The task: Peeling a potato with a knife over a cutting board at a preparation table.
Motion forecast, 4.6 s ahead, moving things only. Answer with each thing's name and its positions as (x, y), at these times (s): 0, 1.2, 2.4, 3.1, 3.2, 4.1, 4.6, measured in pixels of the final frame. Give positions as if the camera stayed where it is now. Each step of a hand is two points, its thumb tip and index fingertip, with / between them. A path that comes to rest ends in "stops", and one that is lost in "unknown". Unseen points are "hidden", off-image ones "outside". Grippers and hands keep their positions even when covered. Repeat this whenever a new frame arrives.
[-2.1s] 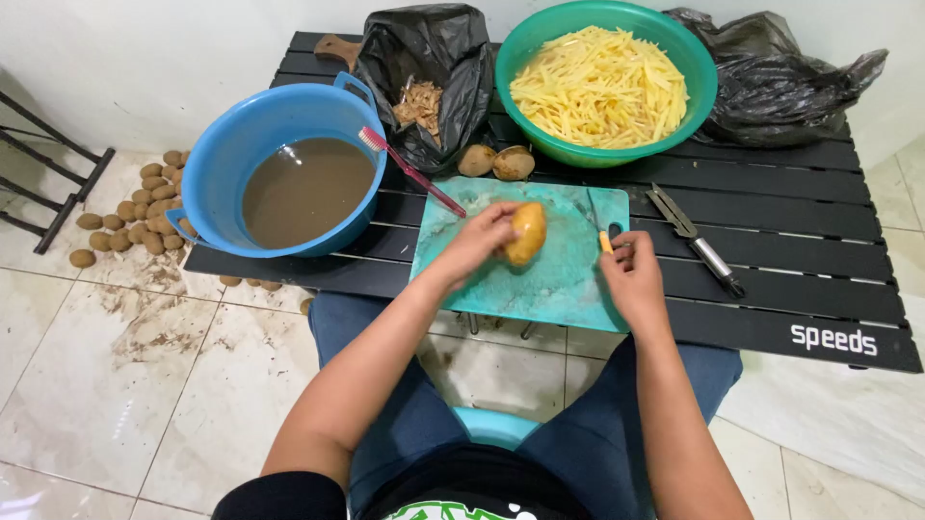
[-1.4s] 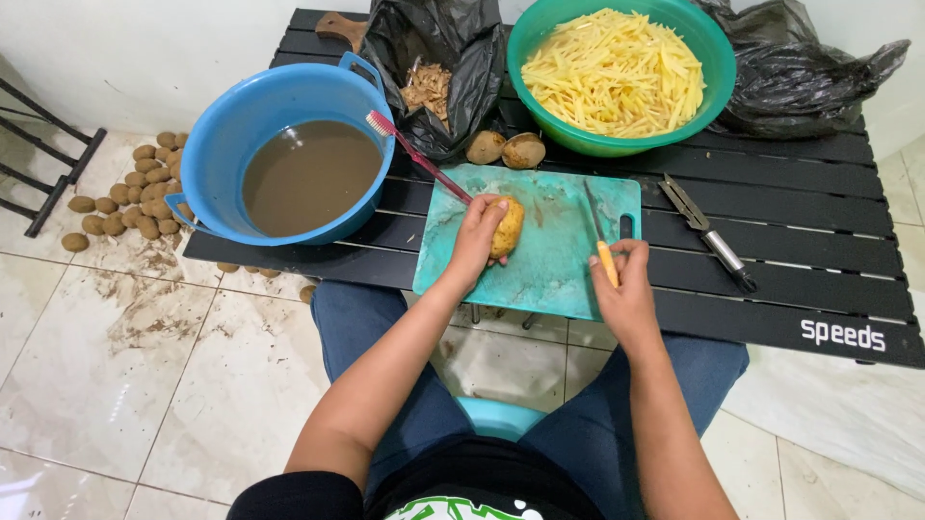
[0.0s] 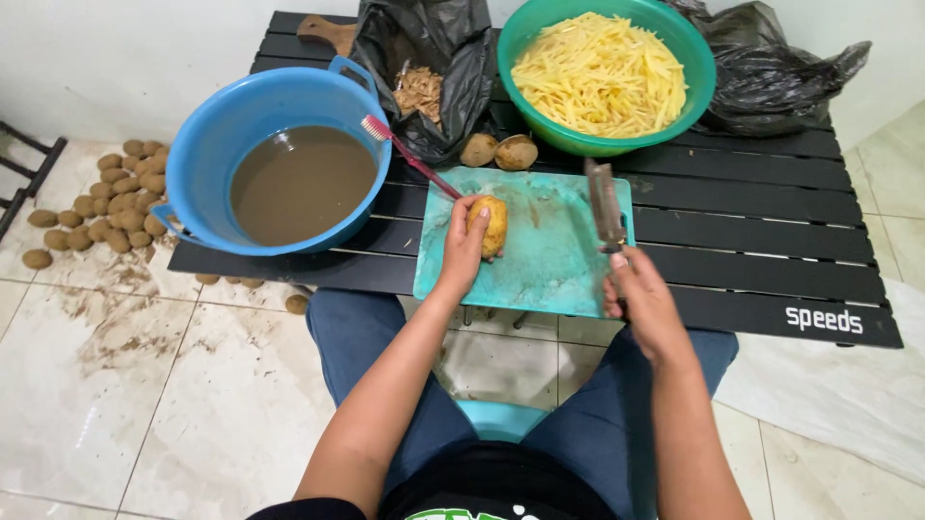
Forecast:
metal vegetable peeler: (610, 231) (512, 222) (488, 214) (502, 217) (505, 219) (514, 220) (518, 215)
left hand: (484, 209)/(483, 198) (461, 196)/(473, 188) (462, 199)/(476, 196) (465, 208)/(479, 204) (466, 208)/(480, 201) (456, 206)/(471, 197) (452, 203)/(467, 193)
right hand: (616, 261)/(600, 250) (536, 261)/(539, 255) (507, 263)/(521, 252) (514, 257)/(522, 251) stops

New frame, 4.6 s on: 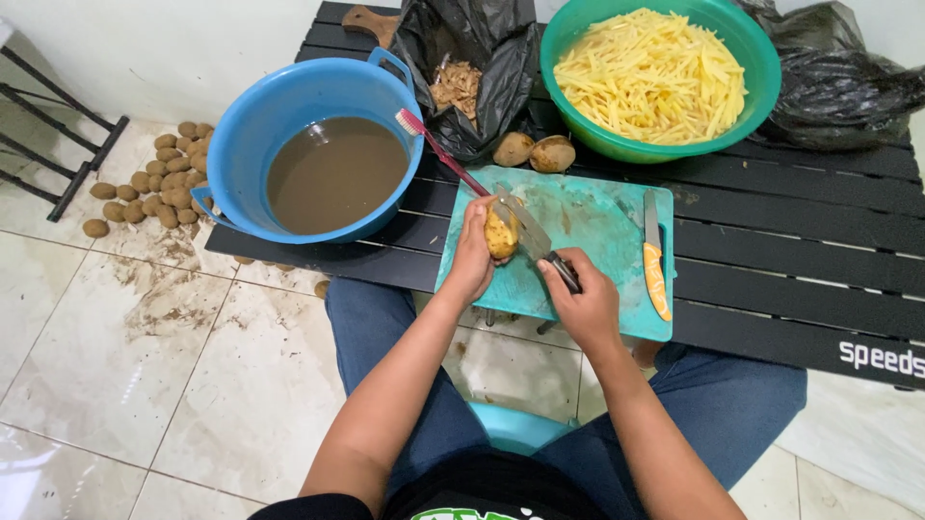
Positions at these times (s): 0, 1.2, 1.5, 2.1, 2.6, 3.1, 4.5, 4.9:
metal vegetable peeler: (536, 241) (572, 213) (557, 215) (591, 214) (521, 258) (518, 258) (532, 256) (534, 255)
left hand: (480, 206)/(496, 197) (496, 214)/(515, 202) (509, 220)/(513, 201) (498, 213)/(513, 202) (474, 204)/(507, 202) (466, 201)/(508, 209) (480, 207)/(512, 207) (487, 205)/(516, 218)
right hand: (543, 265)/(551, 263) (578, 234)/(579, 239) (537, 239)/(559, 232) (576, 243)/(596, 232) (530, 276)/(542, 264) (527, 278)/(539, 265) (539, 276)/(549, 269) (540, 276)/(551, 269)

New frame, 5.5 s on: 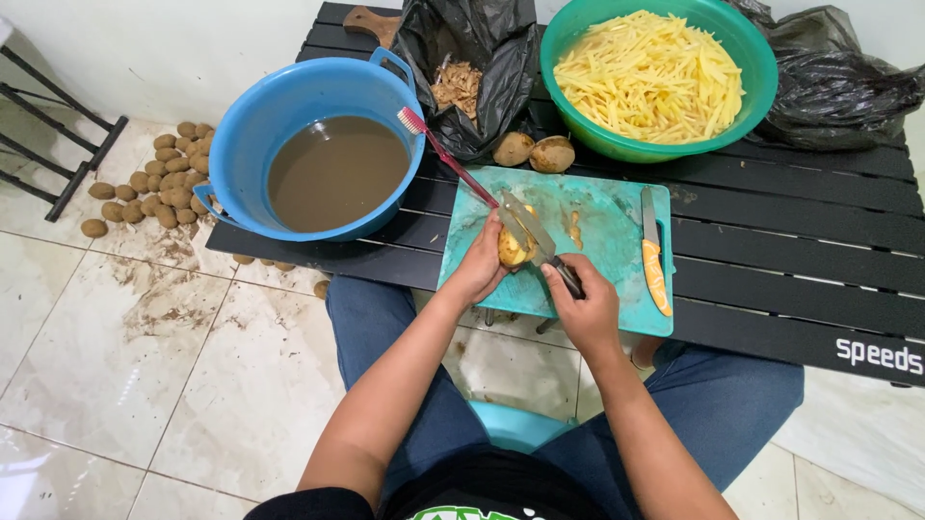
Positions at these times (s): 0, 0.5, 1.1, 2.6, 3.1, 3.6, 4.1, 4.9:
yellow-brown potato: (515, 240) (517, 246) (520, 246) (509, 218) (510, 218) (518, 231) (525, 239) (507, 217)
metal vegetable peeler: (539, 241) (544, 239) (547, 234) (538, 259) (538, 260) (542, 250) (562, 232) (540, 261)
left hand: (498, 215)/(516, 206) (499, 224)/(505, 212) (502, 223)/(515, 209) (486, 209)/(512, 207) (488, 214)/(503, 207) (498, 221)/(508, 211) (510, 226)/(518, 209) (484, 213)/(494, 208)
right hand: (547, 265)/(553, 265) (553, 263)/(558, 265) (557, 256)/(559, 261) (546, 285)/(556, 277) (544, 280)/(556, 274) (546, 275)/(559, 273) (568, 255)/(574, 259) (548, 284)/(561, 280)

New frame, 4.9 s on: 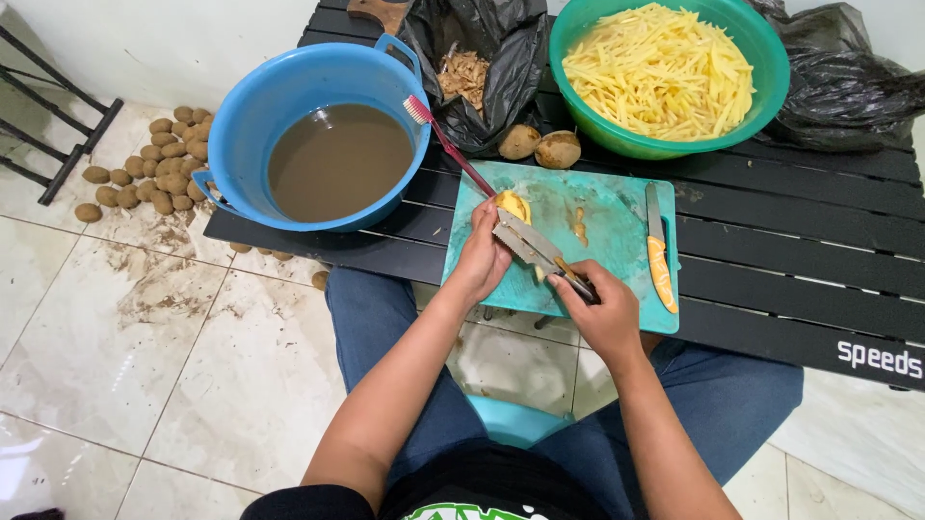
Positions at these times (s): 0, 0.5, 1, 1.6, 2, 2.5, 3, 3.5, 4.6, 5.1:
yellow-brown potato: (512, 211) (513, 210) (516, 216) (527, 235) (515, 222) (514, 219) (528, 233) (515, 224) (531, 248) (536, 243)
metal vegetable peeler: (545, 256) (544, 254) (548, 250) (562, 237) (553, 253) (551, 254) (572, 237) (559, 256) (564, 250) (581, 231)
left hand: (488, 206)/(499, 201) (486, 207)/(497, 200) (495, 210)/(499, 199) (513, 224)/(515, 203) (494, 213)/(501, 200) (493, 211)/(499, 201) (510, 219)/(515, 204) (497, 210)/(509, 197) (513, 233)/(525, 213) (526, 232)/(541, 206)
right hand: (552, 280)/(566, 276) (553, 277)/(564, 276) (553, 272)/(565, 276) (568, 258)/(577, 268) (560, 277)/(574, 279) (556, 278)/(571, 283) (578, 260)/(585, 271) (567, 279)/(580, 284) (571, 272)/(580, 280) (592, 253)/(596, 266)

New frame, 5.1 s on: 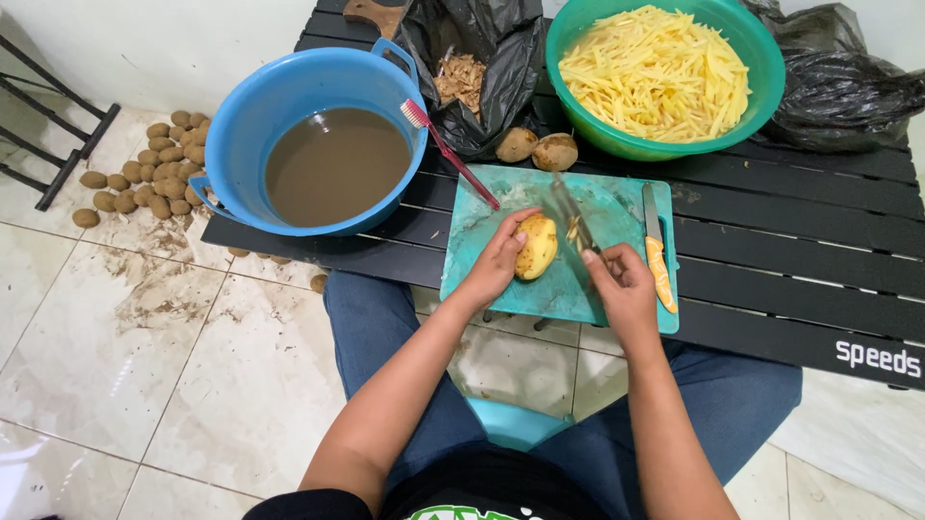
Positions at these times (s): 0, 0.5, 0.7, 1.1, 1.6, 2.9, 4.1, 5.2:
yellow-brown potato: (535, 246) (524, 235) (525, 236) (527, 249) (532, 244) (532, 242) (525, 238) (526, 212)
metal vegetable peeler: (580, 234) (557, 262) (555, 260) (556, 251) (576, 241) (576, 242) (587, 254) (570, 254)
left hand: (524, 235)/(539, 209) (508, 221)/(520, 197) (506, 226)/(520, 198) (513, 230)/(523, 204) (520, 235)/(532, 207) (515, 228)/(531, 212) (509, 222)/(528, 213) (517, 188)/(536, 193)
right hand: (590, 255)/(595, 268) (564, 285)/(579, 288) (564, 281)/(577, 289) (561, 276)/(573, 285) (581, 262)/(592, 271) (581, 265)/(591, 273) (593, 278)/(602, 286) (574, 276)/(587, 285)

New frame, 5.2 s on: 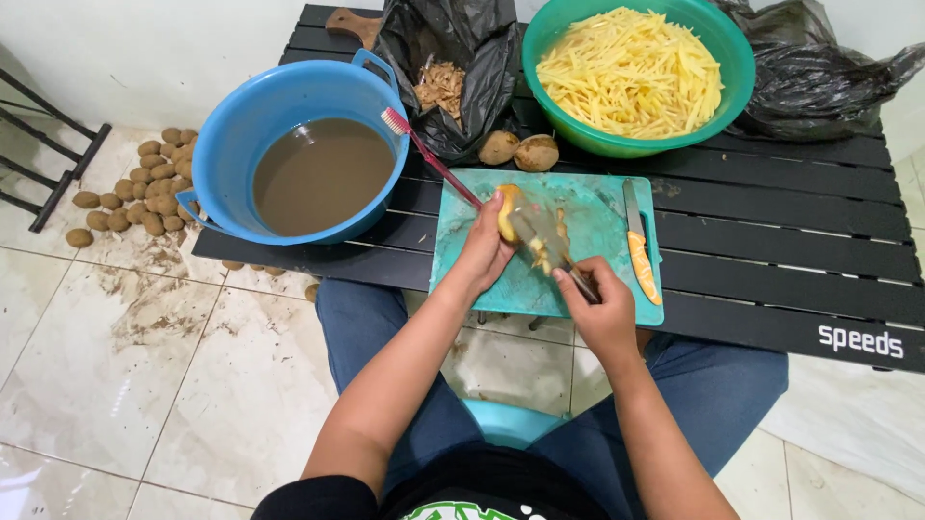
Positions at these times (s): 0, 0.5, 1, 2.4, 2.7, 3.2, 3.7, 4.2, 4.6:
yellow-brown potato: (509, 212) (507, 208) (510, 209) (508, 213) (515, 216) (519, 230) (515, 220) stops
metal vegetable peeler: (552, 251) (538, 249) (541, 250) (537, 251) (540, 249) (559, 239) (581, 245) (545, 254) (545, 251)
left hand: (499, 189)/(518, 193) (483, 192)/(519, 202) (489, 195)/(522, 205) (493, 203)/(520, 211) (503, 206)/(522, 209) (513, 208)/(524, 211) (501, 203)/(503, 209) (504, 200)/(513, 209) (499, 203)/(524, 209)
right hand: (557, 273)/(571, 281) (543, 275)/(564, 278) (544, 273)/(565, 282) (543, 276)/(563, 285) (545, 274)/(564, 284) (566, 261)/(579, 275) (582, 266)/(596, 274) (550, 280)/(569, 284) (548, 275)/(567, 285)

